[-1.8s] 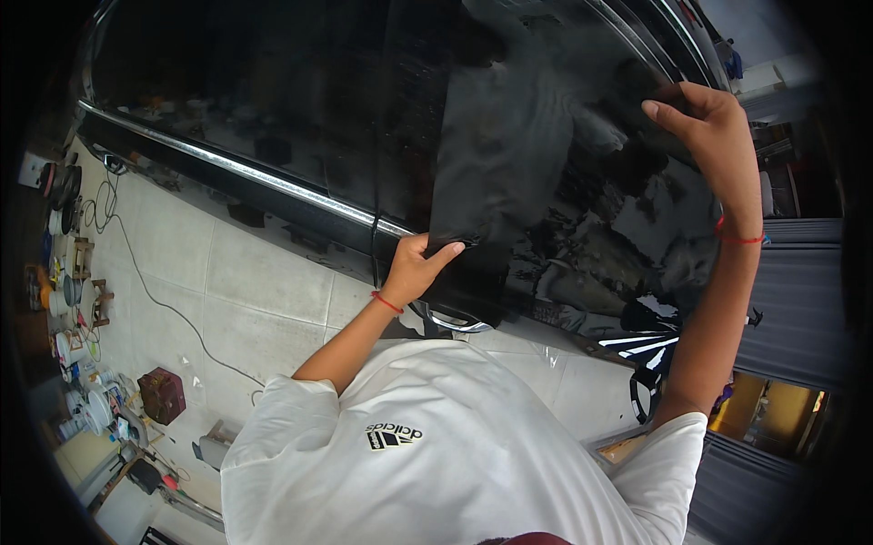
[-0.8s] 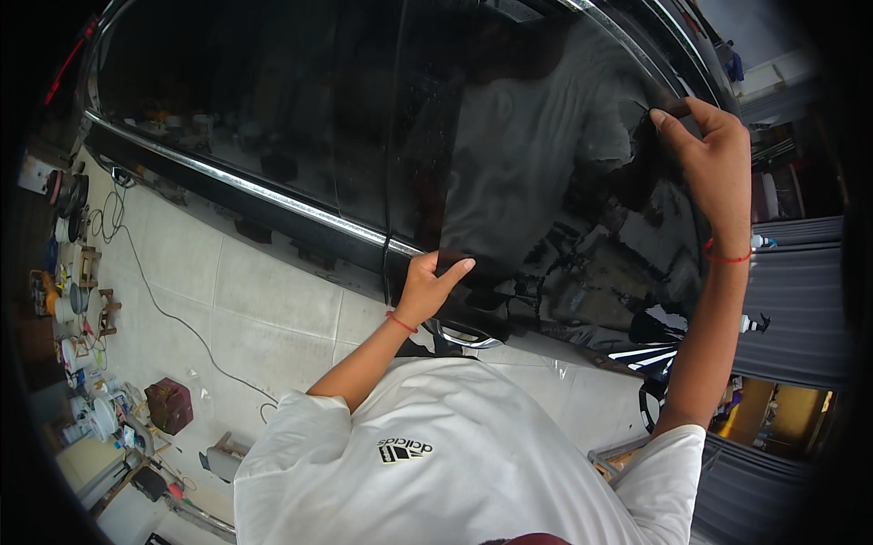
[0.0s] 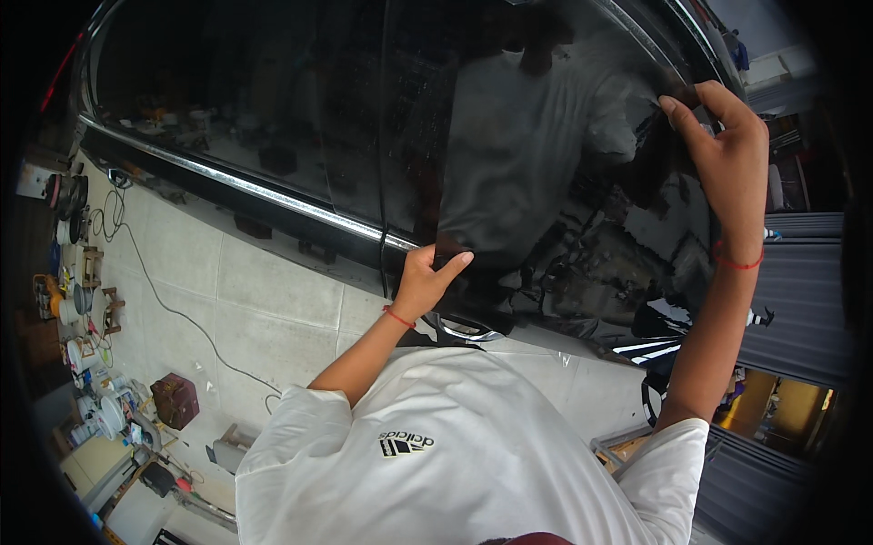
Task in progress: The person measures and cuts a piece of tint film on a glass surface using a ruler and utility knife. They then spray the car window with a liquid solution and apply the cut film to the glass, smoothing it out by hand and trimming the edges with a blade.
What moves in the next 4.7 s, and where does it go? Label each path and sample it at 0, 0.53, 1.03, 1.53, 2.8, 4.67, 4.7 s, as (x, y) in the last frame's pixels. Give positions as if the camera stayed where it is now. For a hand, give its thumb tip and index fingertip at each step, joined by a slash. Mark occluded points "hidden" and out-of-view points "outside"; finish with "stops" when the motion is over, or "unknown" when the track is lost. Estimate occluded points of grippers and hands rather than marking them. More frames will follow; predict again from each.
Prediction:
dark tint film sheet: (573, 198) (573, 194) (571, 197) (566, 199) (609, 286) (677, 342) (677, 342)
left hand: (469, 257)/(467, 258) (469, 257)/(466, 258) (467, 257)/(467, 253) (497, 145)/(508, 79) (566, 208)/(612, 169) (714, 301)/(723, 295) (713, 300)/(722, 294)
right hand: (670, 101)/(685, 100) (670, 104)/(689, 102) (672, 101)/(689, 100) (670, 97)/(685, 98) (765, 436)/(768, 419) (660, 359)/(640, 367) (660, 359)/(641, 367)

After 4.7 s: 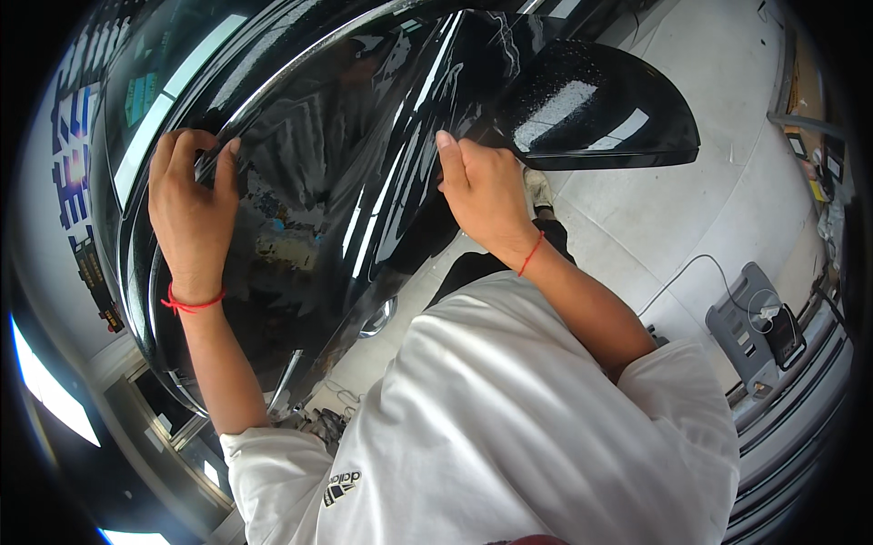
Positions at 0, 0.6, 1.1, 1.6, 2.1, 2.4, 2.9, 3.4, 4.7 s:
dark tint film sheet: (334, 184) (333, 182) (343, 181) (343, 194) (362, 184) (364, 187) (361, 192) (357, 195) (326, 184)
left hand: (230, 146)/(209, 141) (226, 170)/(210, 167) (285, 138)/(299, 100) (404, 95)/(438, 55) (464, 87)/(457, 37) (470, 80)/(462, 38) (458, 71)/(470, 36) (450, 81)/(467, 41) (395, 121)/(409, 81)
right hand: (441, 139)/(456, 178) (441, 137)/(456, 179) (438, 133)/(451, 178) (440, 168)/(473, 194) (519, 30)/(551, 64) outside/(538, 22) outside/(535, 19) (493, 113)/(521, 133) (433, 152)/(440, 184)

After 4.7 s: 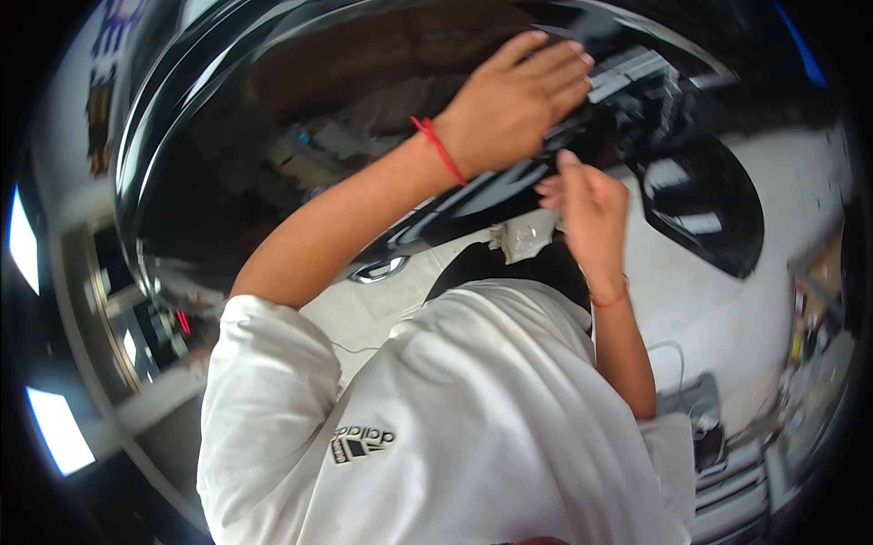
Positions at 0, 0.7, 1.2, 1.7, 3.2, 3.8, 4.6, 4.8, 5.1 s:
dark tint film sheet: (436, 123) (312, 172) (214, 246) (229, 254) (202, 251) (204, 249) (192, 264) (193, 262) (190, 272)
left hand: (547, 107)/(580, 80) (224, 230)/(188, 222) (198, 249)/(176, 255) (297, 265)/(295, 257) (255, 249)/(260, 241) (254, 249)/(259, 241) (205, 254)/(182, 251) (198, 242)/(173, 239) (198, 241)/(172, 239)
right hand: (563, 155)/(545, 184) (614, 149)/(618, 181) (164, 248)/(159, 241) (158, 244)/(143, 251) (149, 250)/(146, 242) (148, 245)/(149, 237) (146, 239)/(147, 232) (146, 243)/(146, 235) (147, 265)/(140, 258)

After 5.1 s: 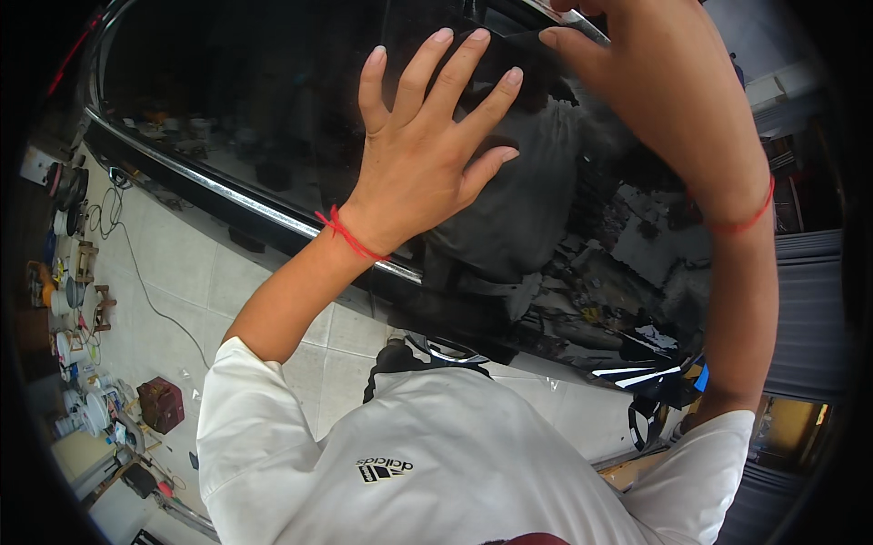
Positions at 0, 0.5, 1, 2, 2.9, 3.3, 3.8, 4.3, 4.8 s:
dark tint film sheet: (559, 218) (574, 235) (609, 286) (643, 349) (652, 362) (654, 366) (657, 368) (660, 367) (658, 360)
left hand: (503, 149)/(516, 85) (487, 133)/(513, 76) (543, 187)/(587, 143) (645, 364)/(663, 360) (650, 361)/(663, 360) (655, 358)/(664, 362) (661, 352)/(667, 369) (662, 355)/(666, 365) (666, 353)/(677, 351)
right hand: (573, 58)/(574, 26) (529, 211)/(535, 136) (596, 280)/(641, 245) (618, 378)/(601, 386) (632, 380)/(619, 388) (636, 381)/(625, 390) (643, 379)/(627, 392) (645, 377)/(630, 390) (638, 379)/(621, 391)

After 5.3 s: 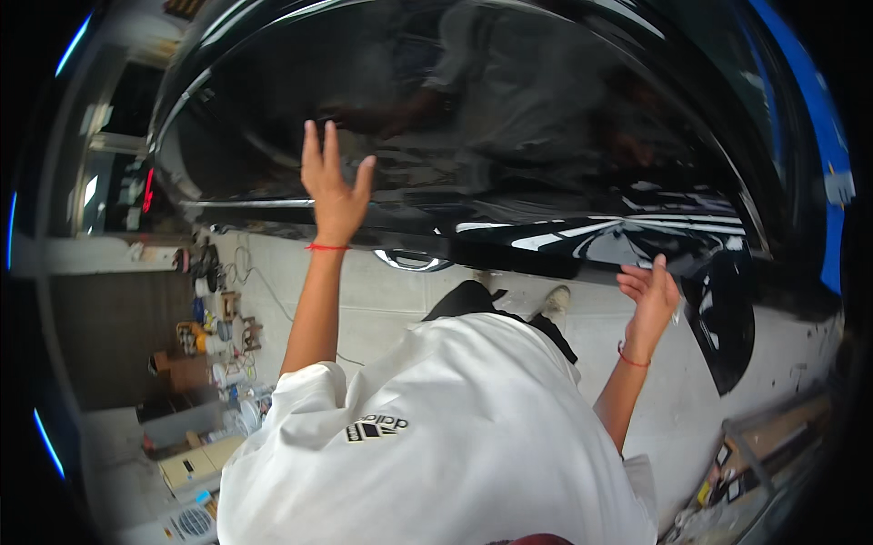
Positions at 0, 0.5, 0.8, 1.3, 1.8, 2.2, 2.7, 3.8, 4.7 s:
dark tint film sheet: (498, 157) (533, 171) (550, 173) (551, 161) (557, 168) (564, 168) (596, 164) (638, 189) (639, 195)
black car side mirror: (723, 327) (723, 327) (723, 327) (723, 326) (702, 324) (685, 313) (675, 307) stops
left hand: (366, 164)/(330, 128) (387, 145)/(349, 107) (519, 189)/(536, 135) (628, 256)/(642, 245) (646, 241)/(645, 237) (647, 242)/(648, 238) (635, 241)/(640, 237) (648, 195)/(680, 205) (641, 190)/(678, 187)
right hand: (658, 251)/(630, 264) (629, 282)/(617, 284) (776, 347)/(773, 340) (743, 328)/(732, 325) (713, 351)/(695, 337) (673, 348)/(663, 326) (736, 293)/(727, 296) (731, 232)/(714, 263) (728, 235)/(715, 270)

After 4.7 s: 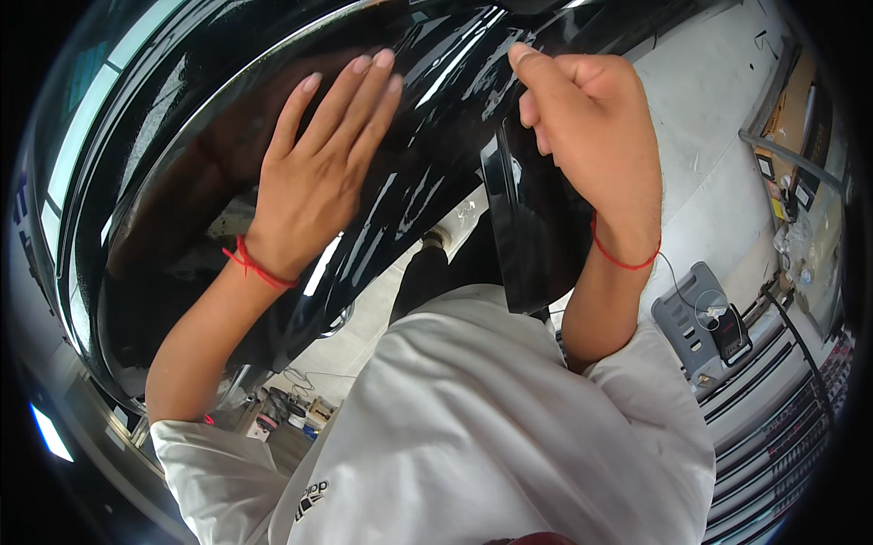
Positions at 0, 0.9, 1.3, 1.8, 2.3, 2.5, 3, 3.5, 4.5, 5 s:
dark tint film sheet: (334, 184) (355, 180) (355, 166) (362, 157) (374, 177) (369, 159) (319, 190) (262, 227) (171, 383) (179, 396)
left hand: (359, 140)/(395, 78) (389, 112)/(436, 57) (394, 120)/(437, 69) (385, 189)/(409, 140) (394, 184)/(400, 136) (399, 203)/(396, 139) (322, 266)/(290, 209) (213, 327)/(177, 347) (175, 368)/(153, 384) (183, 384)/(166, 389)
right hand: (521, 61)/(549, 124) (521, 54)/(547, 122) (516, 48)/(539, 120) (531, 53)/(551, 127) (542, 52)/(567, 133) (531, 58)/(548, 131) (505, 51)/(541, 111) outside/(606, 23) (37, 303)/(50, 261) (54, 305)/(48, 287)

